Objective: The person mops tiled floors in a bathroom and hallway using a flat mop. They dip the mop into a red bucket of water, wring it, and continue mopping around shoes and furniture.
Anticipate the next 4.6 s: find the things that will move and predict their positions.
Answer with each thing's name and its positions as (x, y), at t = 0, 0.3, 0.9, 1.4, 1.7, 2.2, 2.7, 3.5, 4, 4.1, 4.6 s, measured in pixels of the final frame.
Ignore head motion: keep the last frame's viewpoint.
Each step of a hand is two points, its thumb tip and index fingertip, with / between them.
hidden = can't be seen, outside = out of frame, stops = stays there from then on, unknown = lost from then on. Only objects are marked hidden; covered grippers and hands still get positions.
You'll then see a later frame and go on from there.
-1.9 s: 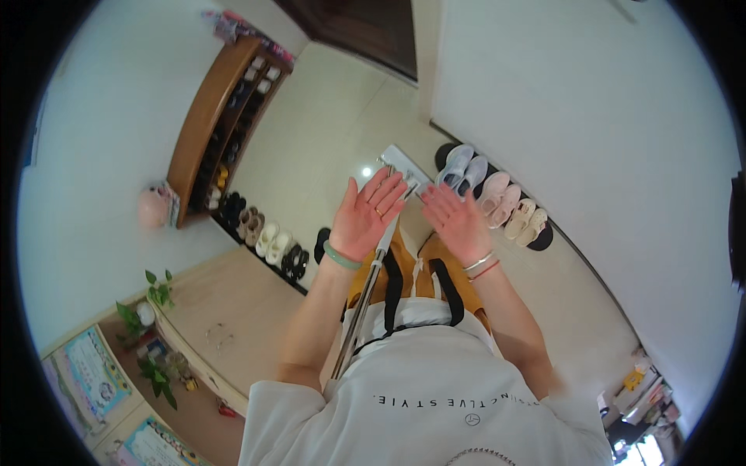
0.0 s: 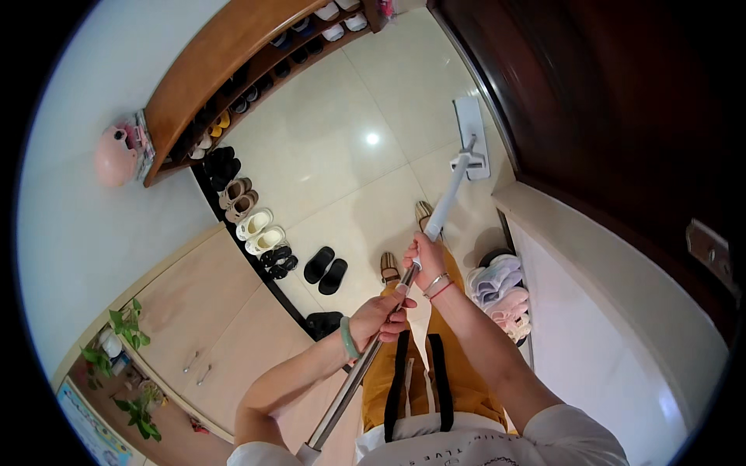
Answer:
white flat mop with metal handle: (437, 221) (415, 131) (400, 212) (363, 170) (355, 177) (349, 180) (303, 148) (272, 204) (335, 309) (327, 302) (287, 259)
left hand: (400, 286)/(414, 308) (394, 190)/(413, 205) (385, 299)/(403, 309) (357, 261)/(376, 274) (349, 242)/(377, 253) (343, 261)/(363, 283) (303, 228)/(311, 239) (293, 272)/(303, 278) (356, 388)/(365, 406) (348, 380)/(358, 397) (312, 330)/(330, 345)
right hand: (415, 233)/(417, 242) (400, 139)/(404, 150) (386, 232)/(389, 246) (357, 181)/(362, 191) (358, 184)/(357, 195) (349, 188)/(353, 203) (306, 158)/(311, 170) (285, 213)/(294, 222) (341, 321)/(353, 331) (334, 312)/(346, 321) (298, 265)/(312, 272)

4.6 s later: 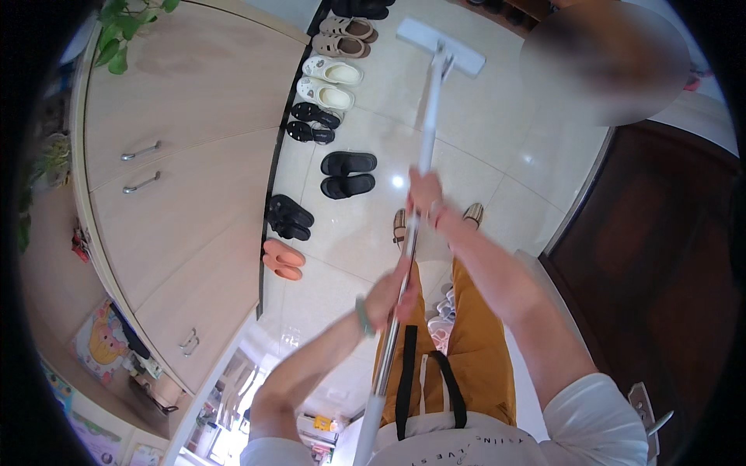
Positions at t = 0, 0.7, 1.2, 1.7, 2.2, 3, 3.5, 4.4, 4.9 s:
white flat mop with metal handle: (425, 157) (431, 131) (405, 288) (465, 140) (425, 277) (435, 283) (536, 171) (557, 207) (527, 247)
left hand: (404, 257)/(411, 288) (406, 232)/(414, 261) (376, 390)/(381, 412) (439, 230)/(439, 264) (386, 373)/(391, 400) (390, 383)/(395, 410) (499, 246)/(492, 274) (514, 264)/(506, 290) (478, 303)/(460, 324)
right hand: (412, 168)/(414, 186) (415, 145)/(416, 161) (389, 305)/(391, 317) (447, 151)/(446, 165) (405, 287)/(408, 296) (410, 298)/(411, 308) (513, 174)/(507, 186) (532, 202)/(526, 211) (505, 240)/(498, 245)

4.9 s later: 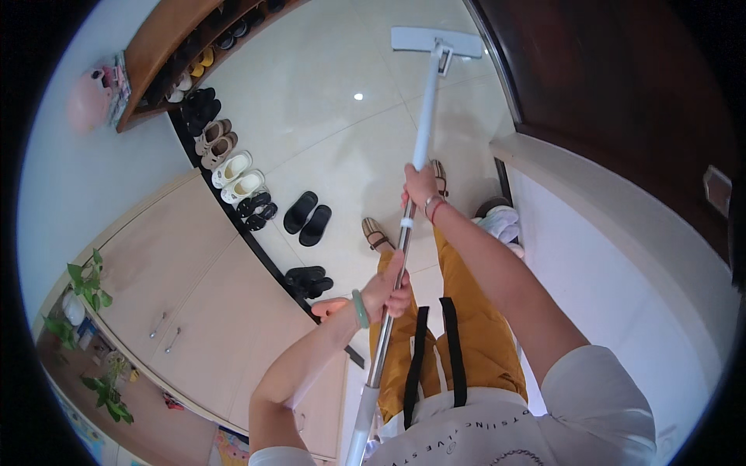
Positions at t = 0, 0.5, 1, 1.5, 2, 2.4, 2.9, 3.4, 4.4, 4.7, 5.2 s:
white flat mop with metal handle: (420, 154) (370, 296) (403, 252) (397, 282) (325, 251) (353, 281) (363, 283) (387, 322) (383, 367) (362, 372) (322, 369)
left hand: (400, 252)/(402, 283) (341, 378)/(341, 398) (370, 337)/(366, 357) (353, 366)/(348, 382) (330, 341)/(341, 358) (375, 365)/(385, 377) (390, 357)/(405, 370) (409, 385)/(420, 395) (409, 419)/(419, 427) (390, 422)/(398, 430) (349, 411)/(360, 418)
right hand: (407, 165)/(409, 176) (357, 303)/(358, 313) (389, 259)/(389, 268) (380, 287)/(377, 298) (320, 254)/(325, 267) (353, 291)/(359, 292) (371, 279)/(380, 288) (392, 322)/(401, 331) (391, 367)/(400, 372) (370, 370)/(379, 376) (328, 363)/(336, 365)

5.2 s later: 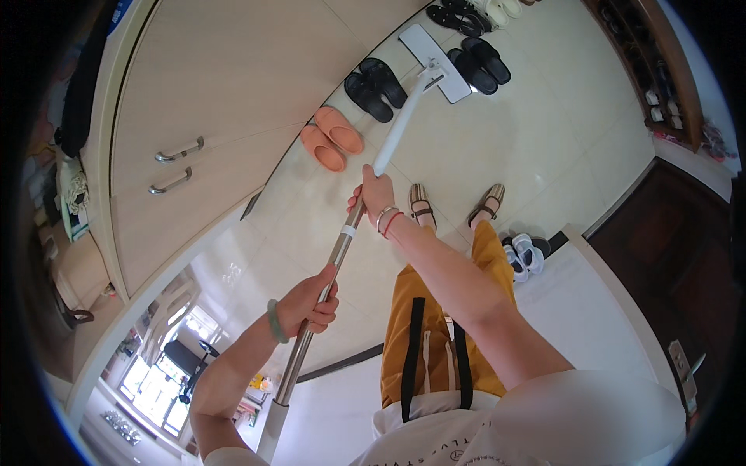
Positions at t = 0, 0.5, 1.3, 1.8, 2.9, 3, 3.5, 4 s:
white flat mop with metal handle: (384, 160) (401, 186) (468, 238) (432, 269) (476, 259) (487, 255) (530, 211) (501, 196)
left hand: (332, 266)/(331, 296) (365, 296)/(368, 324) (425, 331)/(419, 357) (384, 367)/(385, 390) (439, 361)/(436, 390) (452, 358)/(448, 388) (518, 266)/(506, 273) (493, 151)/(496, 170)
right hand: (366, 164)/(365, 180) (385, 197)/(387, 212) (451, 246)/(446, 259) (414, 280)/(408, 291) (454, 269)/(449, 281) (463, 267)/(458, 279) (507, 219)/(500, 231) (485, 210)/(476, 224)

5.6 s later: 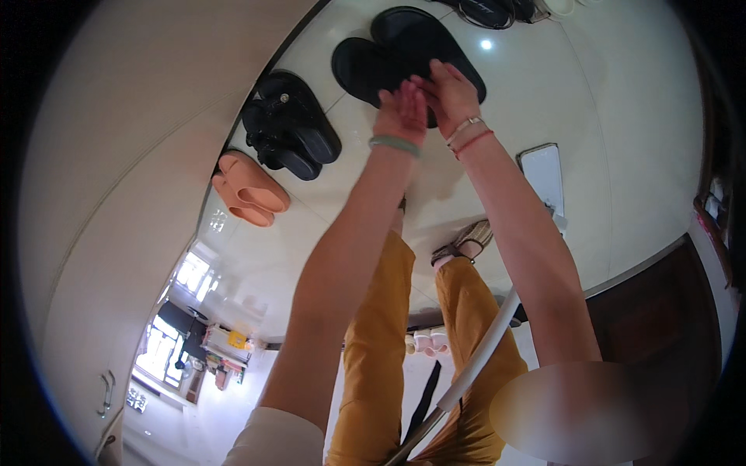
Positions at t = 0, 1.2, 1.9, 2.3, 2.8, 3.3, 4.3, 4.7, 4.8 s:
white flat mop with metal handle: (495, 332) (495, 332) (466, 392) (530, 425) (623, 408) (403, 424) (350, 398) (380, 399) (436, 408)
pair of black slide slippers: (408, 64) (369, 48) stops
left hand: (376, 93)/(396, 85) (452, 315)/(466, 317) (426, 442)/(424, 435) outside/(463, 453) outside outside (295, 461)/outside (316, 456)/(311, 464) (349, 452)/(340, 459)
right hand: (436, 60)/(435, 64) (522, 311)/(510, 292) (427, 402)/(421, 399) (482, 408)/(472, 408) (601, 284)/(585, 295) (387, 366)/(369, 375) (329, 383)/(325, 390) (365, 375)/(358, 381) (419, 351)/(405, 360)

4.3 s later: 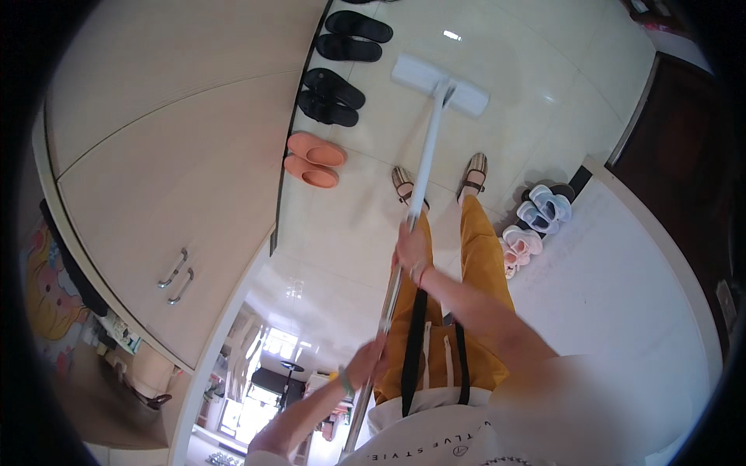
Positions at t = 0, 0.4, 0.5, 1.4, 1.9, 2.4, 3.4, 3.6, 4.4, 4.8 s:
white flat mop with metal handle: (417, 204) (438, 182) (467, 137) (489, 147) (560, 96) (544, 177) (452, 241) (437, 249) (493, 200) (482, 203)
left hand: (383, 334)/(387, 355) (404, 308)/(402, 336) (431, 256)/(429, 288) (437, 275)/(438, 307) (517, 194)/(513, 224) (483, 290)/(473, 318) (376, 343)/(367, 364) (370, 352)/(364, 373) (448, 323)/(448, 344) (452, 320)/(452, 342)
right hand: (402, 221)/(402, 237) (428, 196)/(426, 213) (452, 145)/(449, 162) (459, 161)/(454, 181) (513, 106)/(506, 114) (510, 194)/(497, 209) (417, 253)/(401, 273) (404, 264)/(390, 283) (462, 215)/(454, 236) (460, 214)/(455, 240)

